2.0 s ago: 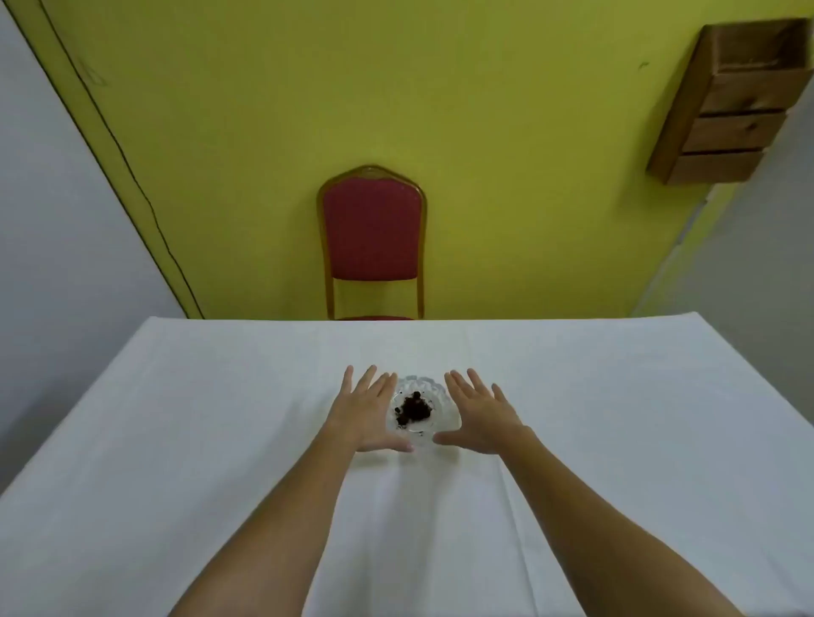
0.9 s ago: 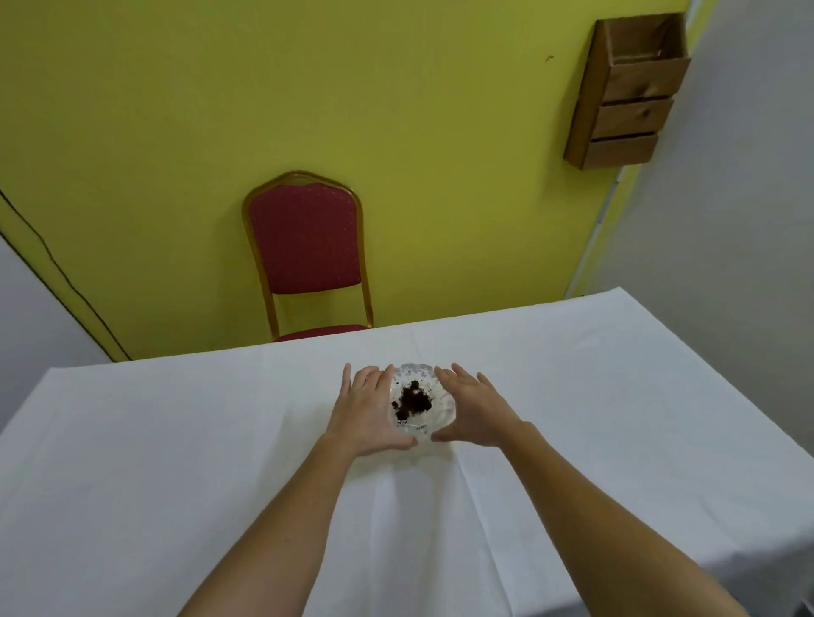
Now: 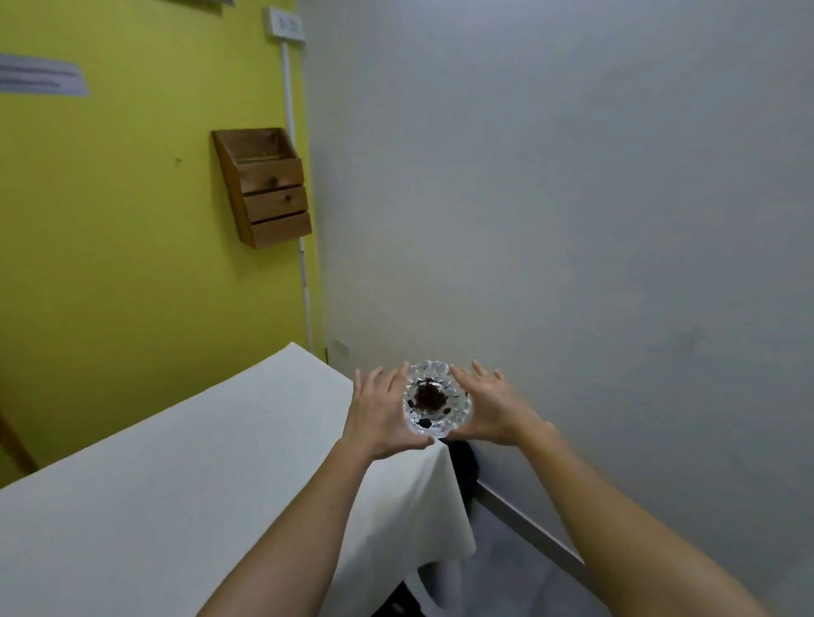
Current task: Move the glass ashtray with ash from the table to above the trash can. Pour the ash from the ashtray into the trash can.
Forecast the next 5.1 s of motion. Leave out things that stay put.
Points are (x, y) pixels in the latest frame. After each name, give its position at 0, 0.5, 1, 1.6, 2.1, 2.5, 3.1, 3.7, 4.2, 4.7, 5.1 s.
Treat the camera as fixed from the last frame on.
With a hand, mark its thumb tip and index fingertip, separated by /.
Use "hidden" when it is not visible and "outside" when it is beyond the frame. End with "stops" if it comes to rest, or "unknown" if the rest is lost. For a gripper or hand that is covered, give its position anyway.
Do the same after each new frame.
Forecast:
glass ashtray: (435, 399) (490, 359) (495, 355) (509, 386) (482, 418) (461, 438) (448, 443) (446, 440) (445, 443) (455, 440) (461, 444)
left hand: (435, 437)/(405, 357) (489, 389)/(465, 329) (497, 376)/(473, 332) (511, 405)/(487, 368) (479, 443)/(454, 407) (448, 476)/(419, 459) (441, 479)/(407, 468) (440, 480)/(407, 468) (441, 482)/(407, 469) (442, 481)/(409, 469) (466, 462)/(434, 443)
right hand: (443, 432)/(452, 358) (499, 388)/(504, 333) (515, 347)/(512, 348) (515, 376)/(508, 369) (488, 413)/(482, 399) (470, 440)/(461, 421) (458, 444)/(443, 431) (455, 451)/(440, 441) (455, 453)/(440, 445) (460, 444)/(446, 435) (467, 440)/(460, 425)

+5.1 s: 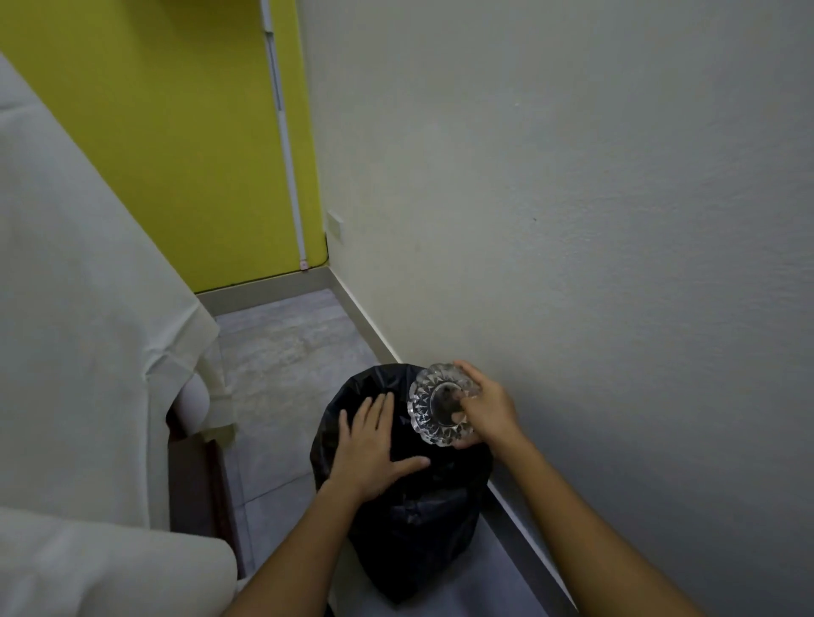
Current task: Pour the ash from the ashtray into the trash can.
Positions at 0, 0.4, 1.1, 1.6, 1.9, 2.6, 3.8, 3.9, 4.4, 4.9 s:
glass ashtray: (444, 405) (449, 397) (419, 378) (410, 411) (415, 411) (420, 460) (435, 405) (436, 406) (422, 463) (443, 484)
left hand: (435, 450)/(385, 389) (455, 441)/(407, 361) (384, 457)/(326, 408) (376, 469)/(316, 431) (377, 473)/(315, 431) (376, 475)/(316, 431) (444, 451)/(398, 379) (443, 450)/(399, 379) (357, 461)/(314, 429) (336, 481)/(301, 446)
right hand: (460, 400)/(453, 362) (456, 392)/(458, 357) (450, 389)/(421, 344) (438, 436)/(426, 414) (434, 409)/(422, 391) (446, 470)/(439, 473) (444, 399)/(449, 385) (440, 398)/(449, 368) (450, 465)/(424, 446) (475, 486)/(454, 482)

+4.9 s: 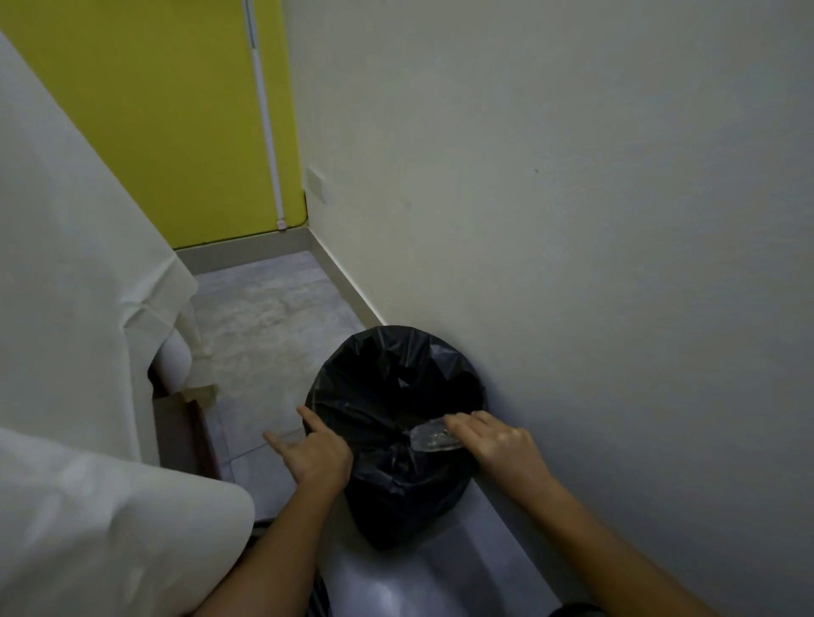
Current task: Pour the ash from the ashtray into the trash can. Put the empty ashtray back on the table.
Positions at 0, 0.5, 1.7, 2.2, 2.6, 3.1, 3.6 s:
glass ashtray: (436, 435) (448, 449) (474, 279) outside hidden hidden hidden
left hand: (329, 436)/(292, 402) (336, 434)/(302, 402) (493, 323)/(437, 255) unknown
right hand: (468, 436)/(447, 433) (477, 441)/(458, 429) (508, 338)/(489, 258) unknown

